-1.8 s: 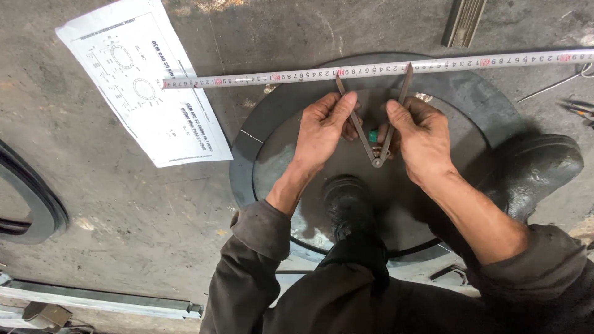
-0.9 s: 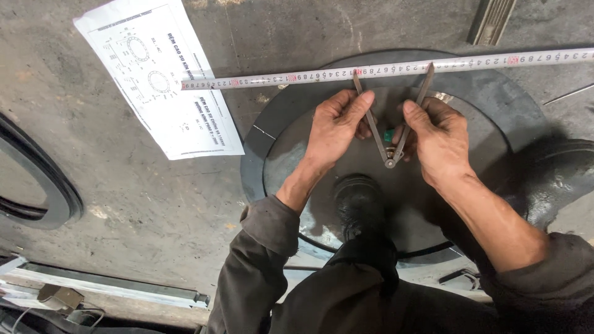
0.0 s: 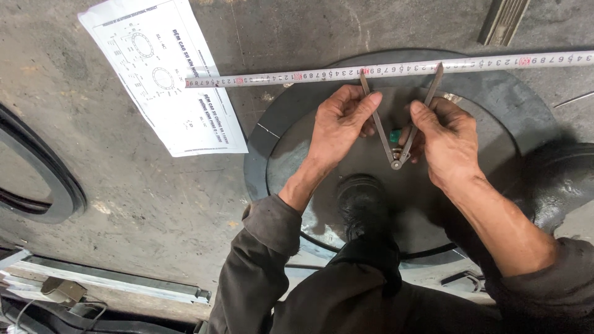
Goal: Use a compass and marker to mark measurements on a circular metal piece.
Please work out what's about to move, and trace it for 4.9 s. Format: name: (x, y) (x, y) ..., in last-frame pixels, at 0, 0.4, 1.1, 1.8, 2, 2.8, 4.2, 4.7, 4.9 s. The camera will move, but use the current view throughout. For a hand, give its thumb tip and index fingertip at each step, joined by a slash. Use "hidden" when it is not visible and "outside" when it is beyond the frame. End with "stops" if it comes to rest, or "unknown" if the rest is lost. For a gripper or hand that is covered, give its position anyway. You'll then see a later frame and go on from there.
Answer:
white tape measure: (392, 70) (392, 70) (392, 70) (390, 71) (390, 71) (415, 65) (411, 64) (400, 66) (400, 66)
left hand: (377, 96)/(374, 100) (378, 97)/(375, 100) (368, 94)/(370, 100) (343, 80)/(334, 73) (350, 78)/(341, 74) (371, 84)/(356, 84) (371, 84)/(356, 80) (370, 89)/(356, 84) (370, 89)/(357, 86)

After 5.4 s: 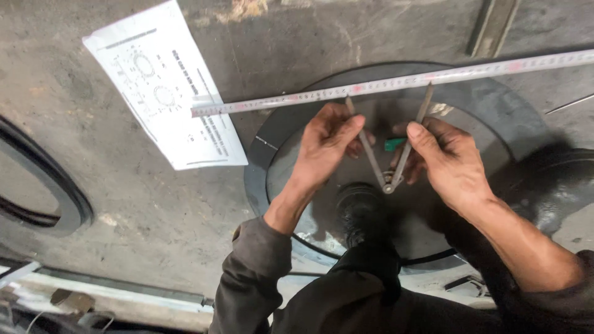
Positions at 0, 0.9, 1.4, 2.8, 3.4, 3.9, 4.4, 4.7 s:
white tape measure: (392, 83) (442, 74) (441, 78) (391, 79) stops
left hand: (360, 119)/(356, 119) (343, 78)/(354, 83) (331, 79)/(346, 89) (349, 103)/(353, 101) (354, 102)/(356, 103) stops

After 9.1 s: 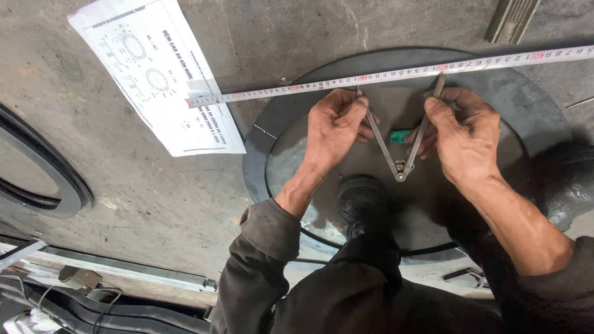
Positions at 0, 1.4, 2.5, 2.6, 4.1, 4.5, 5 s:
metal divider compass: (400, 135) (402, 135) (400, 139) (400, 139) outside outside outside
white tape measure: (394, 75) (394, 75) (394, 75) (394, 75) (441, 35) hidden hidden
left hand: (363, 98)/(366, 102) (363, 98)/(365, 103) (361, 100)/(365, 106) (361, 99)/(366, 106) (376, 41)/(380, 29) outside outside
right hand: (432, 99)/(427, 100) (431, 100)/(429, 100) (430, 101)/(429, 103) (431, 101)/(429, 103) outside outside outside

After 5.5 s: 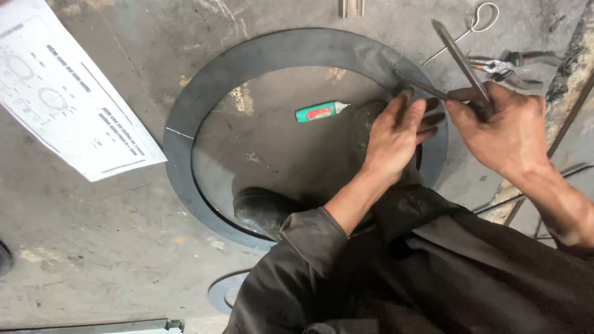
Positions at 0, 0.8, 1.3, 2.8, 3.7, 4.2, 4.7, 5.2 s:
metal divider compass: (453, 76) (447, 73) (446, 72) (363, 47) (364, 41) (366, 42) (395, 73) (389, 42)
left hand: (417, 95)/(416, 84) (418, 97)/(402, 80) (417, 96)/(402, 80) (418, 92)/(398, 69) (416, 84)/(396, 70) (421, 90)/(403, 61) (420, 92)/(401, 65) (368, 69)/(350, 40)
right hand: (453, 105)/(464, 99) (443, 101)/(450, 96) (443, 100)/(449, 93) (375, 59)/(399, 39) (375, 50)/(407, 38) (366, 49)/(403, 39) (406, 91)/(424, 77) (398, 59)/(421, 48)

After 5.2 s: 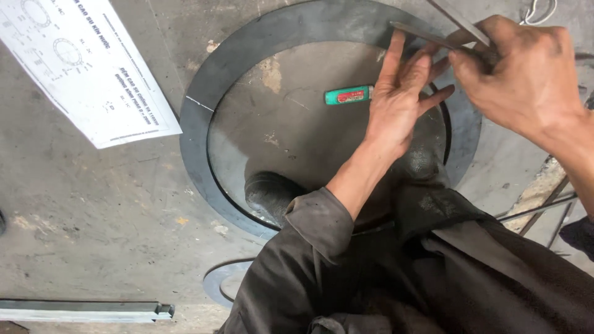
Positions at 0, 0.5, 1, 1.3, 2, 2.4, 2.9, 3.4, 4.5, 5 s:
metal divider compass: (453, 32) (442, 26) (442, 23) (441, 22) (440, 12) (441, 11) (439, 12) (437, 12) (362, 4) hidden
left hand: (424, 60)/(402, 26) (413, 58)/(392, 26) (413, 55)/(392, 24) (413, 56)/(393, 24) (414, 53)/(392, 21) (415, 52)/(393, 20) (414, 54)/(395, 21) (415, 52)/(395, 21) (424, 44)/(409, 15) (418, 43)/(403, 11)
right hand: (460, 52)/(488, 43) (445, 43)/(460, 34) (449, 41)/(462, 24) (446, 36)/(459, 17) (448, 31)/(459, 24) (448, 32)/(461, 20) (447, 31)/(470, 28) (447, 31)/(472, 27) (403, 10)/outside (391, 17)/outside

